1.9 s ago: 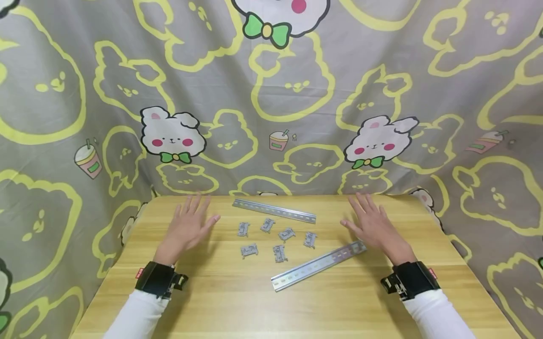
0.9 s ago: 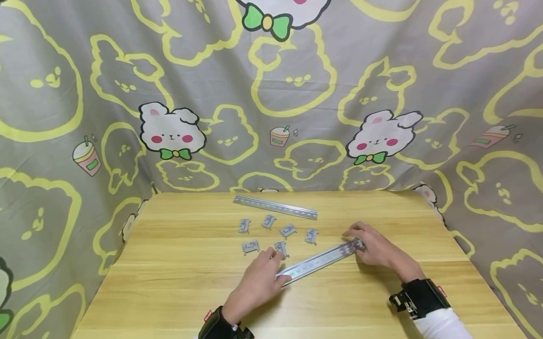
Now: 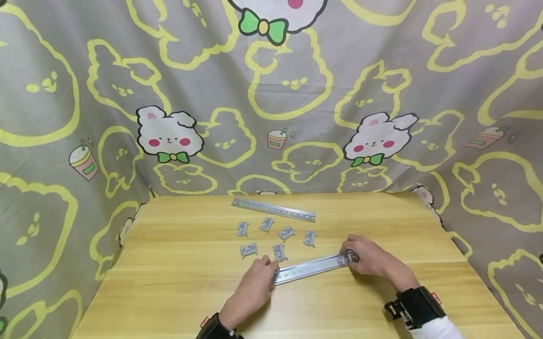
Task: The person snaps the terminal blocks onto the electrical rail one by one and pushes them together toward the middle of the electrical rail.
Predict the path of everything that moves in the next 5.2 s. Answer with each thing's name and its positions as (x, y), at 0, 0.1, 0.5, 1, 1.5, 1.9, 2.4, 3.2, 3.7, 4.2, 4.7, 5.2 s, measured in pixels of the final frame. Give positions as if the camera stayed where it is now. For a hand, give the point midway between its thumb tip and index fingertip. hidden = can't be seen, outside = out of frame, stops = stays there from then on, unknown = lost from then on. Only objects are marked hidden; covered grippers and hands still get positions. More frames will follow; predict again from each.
silver slotted metal rail: (312, 268) (308, 270) (293, 273) (279, 273) stops
gray terminal block: (279, 252) (279, 252) (279, 252) (279, 252) (279, 252) (279, 252) (278, 252) (308, 252) (334, 265) (335, 268) (332, 269) (328, 269)
left hand: (276, 281) (269, 281) (251, 279) (239, 277) stops
right hand: (347, 261) (342, 265) (329, 275) (317, 276) (314, 275) (293, 259) (275, 255) (304, 255) (336, 266) (337, 270) (334, 272) (330, 271)

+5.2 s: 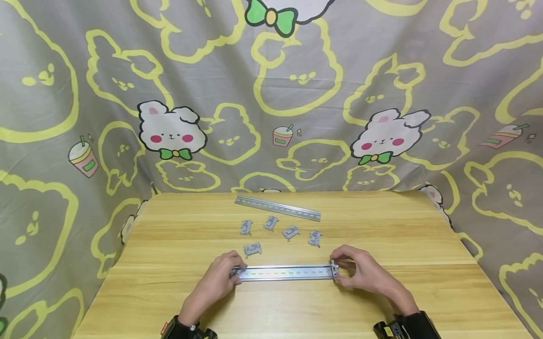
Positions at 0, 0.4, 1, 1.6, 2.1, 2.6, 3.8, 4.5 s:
gray terminal block: (334, 270) (333, 271) (328, 271) (310, 271) (291, 272) (281, 272) stops
right hand: (336, 272) (336, 273) (331, 273) (312, 273) (291, 273) (282, 273) (311, 239) (317, 245)

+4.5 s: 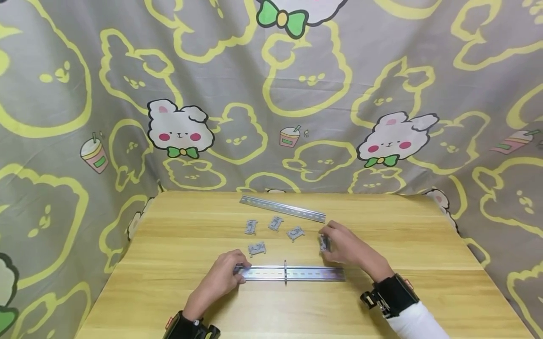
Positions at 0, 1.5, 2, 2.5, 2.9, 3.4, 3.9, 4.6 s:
gray terminal block: (324, 244) (346, 273) (338, 272) (324, 272) (311, 272) (298, 272) (291, 273) (292, 273)
right hand: (323, 246) (347, 275) (339, 275) (327, 275) (313, 275) (299, 275) (293, 275) (299, 239)

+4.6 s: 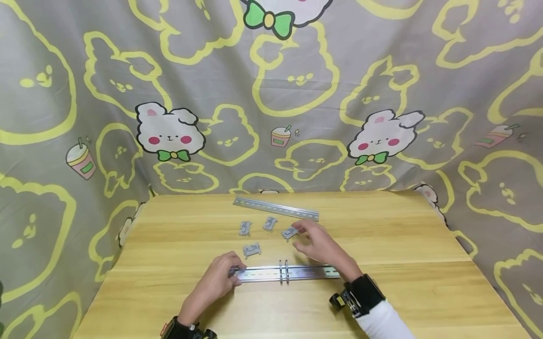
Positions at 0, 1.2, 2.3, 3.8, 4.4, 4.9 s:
gray terminal block: (289, 233) (299, 234) (339, 268) (306, 271) (294, 271) (288, 272)
right hand: (293, 239) (299, 239) (342, 269) (307, 273) (295, 274) (288, 274)

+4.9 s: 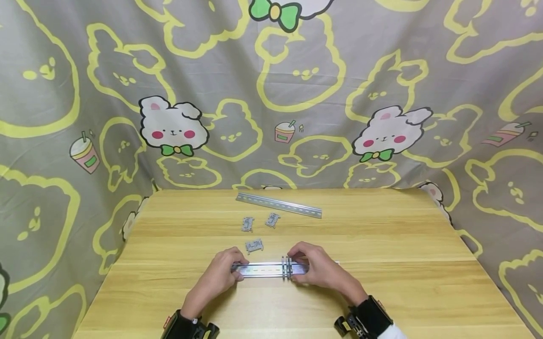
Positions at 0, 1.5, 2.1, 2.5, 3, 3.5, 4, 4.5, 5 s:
silver slotted metal rail: (286, 269) (285, 267) (285, 257) (284, 252) stops
silver slotted metal rail: (279, 205) (279, 205) (279, 205) (279, 205) (279, 205) (280, 205) (280, 205) (280, 203) (285, 222)
gray terminal block: (283, 268) (282, 266) (281, 256) (280, 250) stops
gray terminal block: (288, 268) (285, 266) (283, 256) (283, 250) stops
gray terminal block: (291, 268) (287, 266) (286, 256) (285, 250) stops
left hand: (245, 273) (243, 272) (245, 261) (245, 255) (242, 241) (253, 201) (252, 203) (254, 200) (253, 224)
right hand: (291, 271) (323, 270) (323, 260) (322, 255) (323, 243) (308, 211) (306, 212) (309, 211) (320, 229)

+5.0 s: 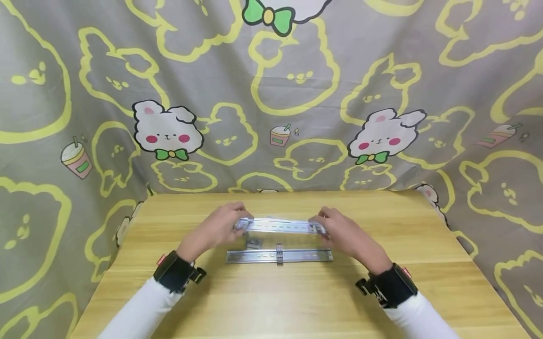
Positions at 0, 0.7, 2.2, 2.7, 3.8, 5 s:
silver slotted metal rail: (281, 226) (283, 284) stops
gray terminal block: (269, 223) (269, 223) (269, 223) (267, 223) (306, 224) (343, 282)
left hand: (249, 228) (249, 289) stops
right hand: (316, 232) (322, 285) (276, 223) (267, 226) (303, 228) (344, 284)

